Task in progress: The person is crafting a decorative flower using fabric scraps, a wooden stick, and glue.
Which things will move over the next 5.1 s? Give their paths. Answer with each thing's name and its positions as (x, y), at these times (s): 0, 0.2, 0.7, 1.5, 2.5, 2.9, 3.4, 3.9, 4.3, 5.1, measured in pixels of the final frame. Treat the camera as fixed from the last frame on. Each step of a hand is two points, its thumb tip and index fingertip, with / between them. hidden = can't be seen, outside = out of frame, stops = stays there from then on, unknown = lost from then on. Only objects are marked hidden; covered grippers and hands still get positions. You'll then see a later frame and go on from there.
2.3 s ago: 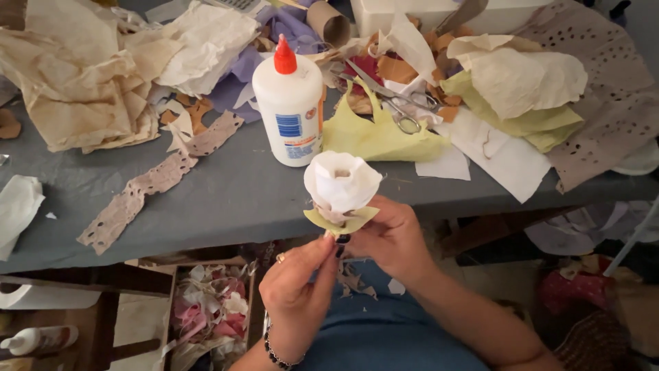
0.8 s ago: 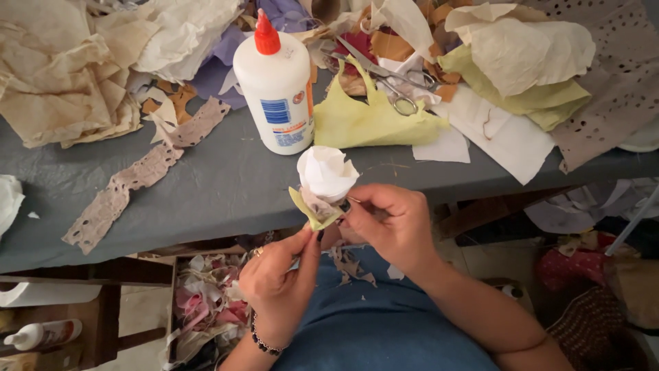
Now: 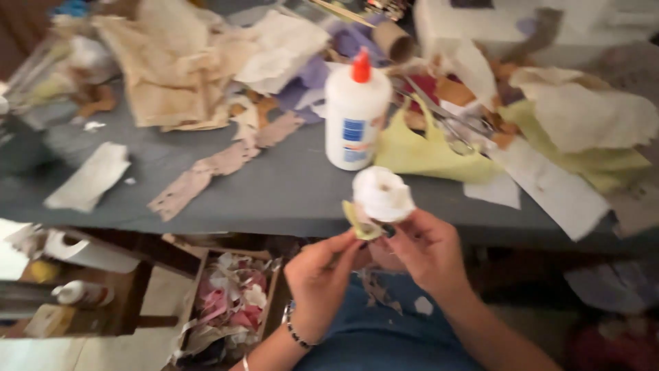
white fabric flower on a stick: (378, 208) (380, 211) (349, 214) (355, 209) (334, 206) (328, 209) (331, 211) (315, 185) (291, 177) (275, 262)
left hand: (357, 244)/(353, 233) (356, 244)/(354, 234) (341, 240)/(335, 234) (352, 256)/(341, 229) (328, 245)/(332, 243) (332, 243)/(333, 249) (332, 243)/(329, 243) (316, 277)/(310, 263) (317, 290)/(323, 309) (290, 279)/(305, 298)
right hand: (388, 231)/(385, 223) (389, 229)/(389, 226) (375, 252)/(360, 234) (350, 259)/(345, 251) (336, 275)/(332, 271) (337, 274)/(330, 263) (337, 274)/(330, 260) (322, 260)/(311, 249) (304, 242)/(296, 234) (368, 250)/(364, 240)

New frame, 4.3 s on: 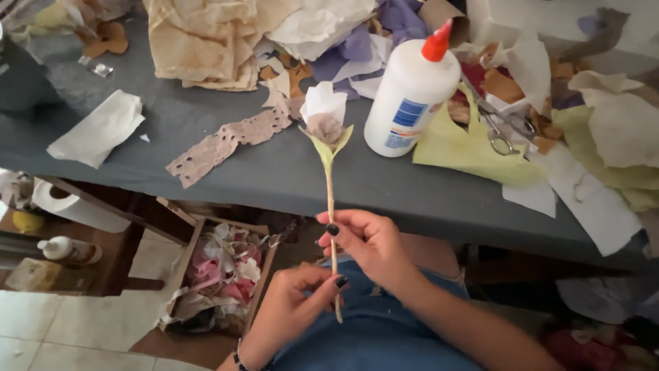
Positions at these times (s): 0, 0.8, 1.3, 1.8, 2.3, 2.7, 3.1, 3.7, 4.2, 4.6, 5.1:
white fabric flower on a stick: (327, 157) (319, 246) stops
thin strand of twine: hidden hidden hidden hidden hidden hidden (198, 280) (229, 261) (271, 229) (260, 232) (262, 238)
beige fabric piece: hidden hidden (182, 305) (182, 305) (182, 305) (182, 305) (182, 305) (182, 305) (182, 305) (182, 305) (210, 308)
left hand: (341, 279)/(345, 298) (312, 264)/(324, 285) (225, 307)/(226, 316) (206, 303)/(209, 296) (214, 287)/(216, 293) (187, 291)/(194, 290) (174, 272)/(187, 267) (143, 272)/(153, 271) (252, 287)/(248, 278) (245, 311)/(242, 306) (243, 327)/(245, 329)
right hand: (333, 227)/(320, 217) (392, 243)/(384, 230) (451, 255)/(448, 246) (468, 250)/(458, 245) (409, 252)/(406, 244) (300, 258)/(291, 251) (211, 289)/(202, 289) (244, 256)/(240, 254) (284, 230)/(286, 228) (276, 234)/(278, 234) (282, 240)/(281, 239)

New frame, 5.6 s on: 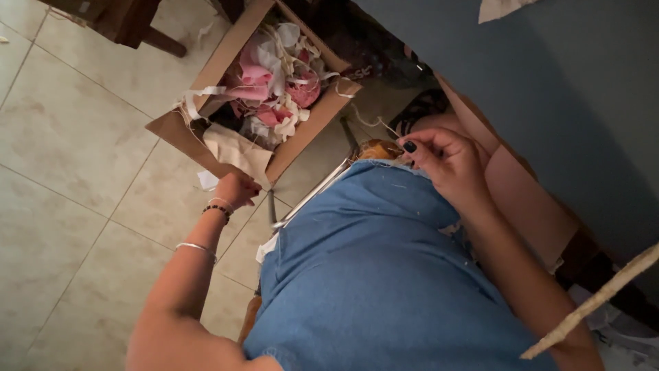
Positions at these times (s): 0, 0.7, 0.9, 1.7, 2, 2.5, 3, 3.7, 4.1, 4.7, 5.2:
beige fabric piece: (239, 153) (240, 149) (238, 149) (224, 140) (224, 140) (224, 140) (224, 140) hidden hidden hidden hidden
pink fabric scrap: (252, 80) (252, 80) (252, 80) (257, 97) (256, 121) (248, 90) hidden hidden hidden hidden hidden
left hand: (259, 191)/(258, 189) (266, 205)/(265, 203) (269, 183)/(265, 183) (276, 131)/(277, 102) (278, 164)/(273, 158) (289, 73)/(296, 58) (264, 160)/(263, 153) (280, 84)/(291, 68) (282, 107)/(282, 98) (273, 155)/(274, 149) (290, 102)/(289, 68)
right hand: (406, 145)/(404, 138) (404, 144)/(401, 139) (404, 144)/(402, 139) (405, 140)/(404, 136) (404, 140)/(403, 137) (408, 137)/(405, 134) (403, 140)/(401, 134) (403, 137)/(400, 133) (400, 136)/(397, 133) (392, 137)/(392, 133) (398, 134)/(395, 129)

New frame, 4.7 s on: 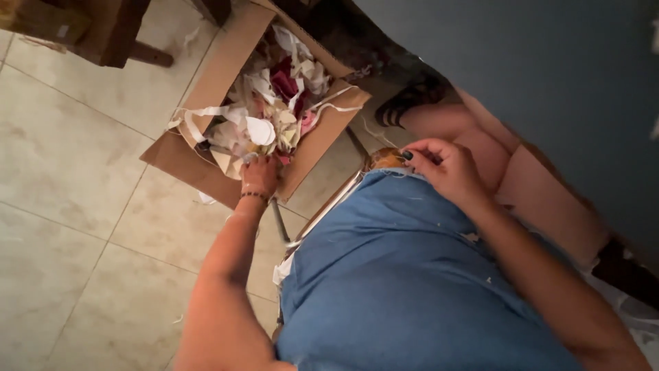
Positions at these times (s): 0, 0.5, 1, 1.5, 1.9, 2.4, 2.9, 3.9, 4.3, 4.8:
dark red fabric scrap: (285, 82) (285, 82) (285, 118) (278, 146) (288, 161) stops
left hand: (274, 166)/(274, 159) (290, 113)/(287, 77) (277, 147)/(269, 143) (265, 176)/(265, 163) (270, 138)/(274, 118) (274, 120)/(278, 112) (291, 164)/(295, 149) (263, 129)/(265, 126) (275, 160)/(263, 136) (262, 115)/(251, 122)

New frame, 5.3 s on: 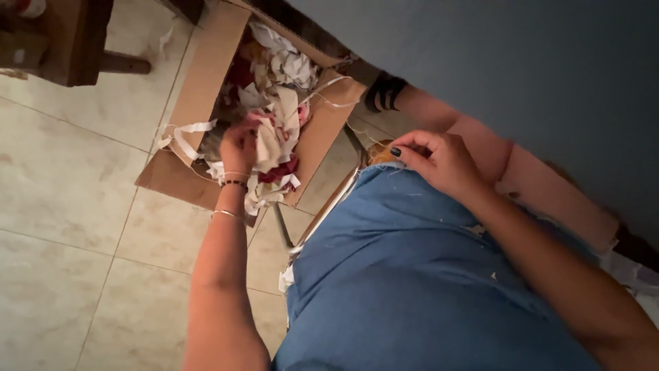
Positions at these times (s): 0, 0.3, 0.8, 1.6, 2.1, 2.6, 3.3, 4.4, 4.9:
frayed burlap scrap with loose threads: hidden hidden hidden (312, 131) (313, 144) (294, 139) (297, 181) (296, 188) (299, 190)
left hand: (247, 131)/(253, 127) (251, 110)/(240, 112) (260, 150)/(255, 152) (386, 182)/(378, 179) (294, 149)/(289, 136) (257, 135)/(255, 130) (207, 152)/(225, 161) (278, 197)/(286, 201) (255, 202)/(265, 192)
right hand: (397, 149)/(394, 143) (398, 151)/(393, 144) (395, 148)/(391, 142) (376, 171)/(356, 145) (398, 169)/(379, 161) (434, 211)/(416, 205) (423, 148)/(411, 132) (319, 126)/(305, 113) (350, 123)/(316, 103)

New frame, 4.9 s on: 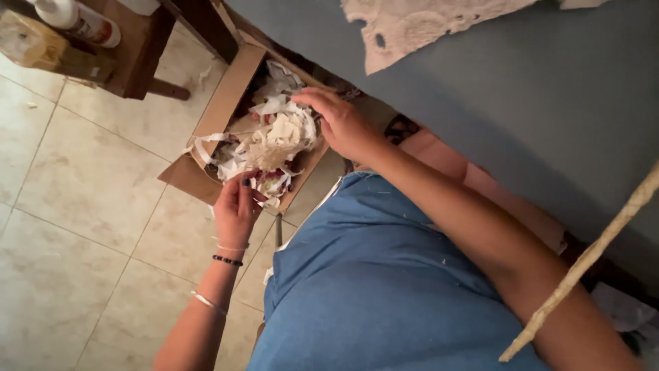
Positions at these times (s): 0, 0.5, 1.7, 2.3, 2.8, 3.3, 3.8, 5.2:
frayed burlap scrap with loose threads: (268, 155) (272, 154) (273, 140) (311, 159) stops
left hand: (244, 180)/(254, 174) (283, 172)/(288, 166) (266, 141)/(265, 141) (318, 153)/(323, 149) (260, 161)/(260, 146) (383, 158)/(385, 127) (244, 136)/(254, 138) (355, 188)/(373, 182)
right hand: (323, 121)/(294, 100) (293, 174)/(300, 174) (393, 103)/(389, 101) (387, 83)/(381, 89) (424, 92)/(397, 82) (396, 122)/(382, 138) (391, 189)/(399, 139) (378, 210)/(377, 207)

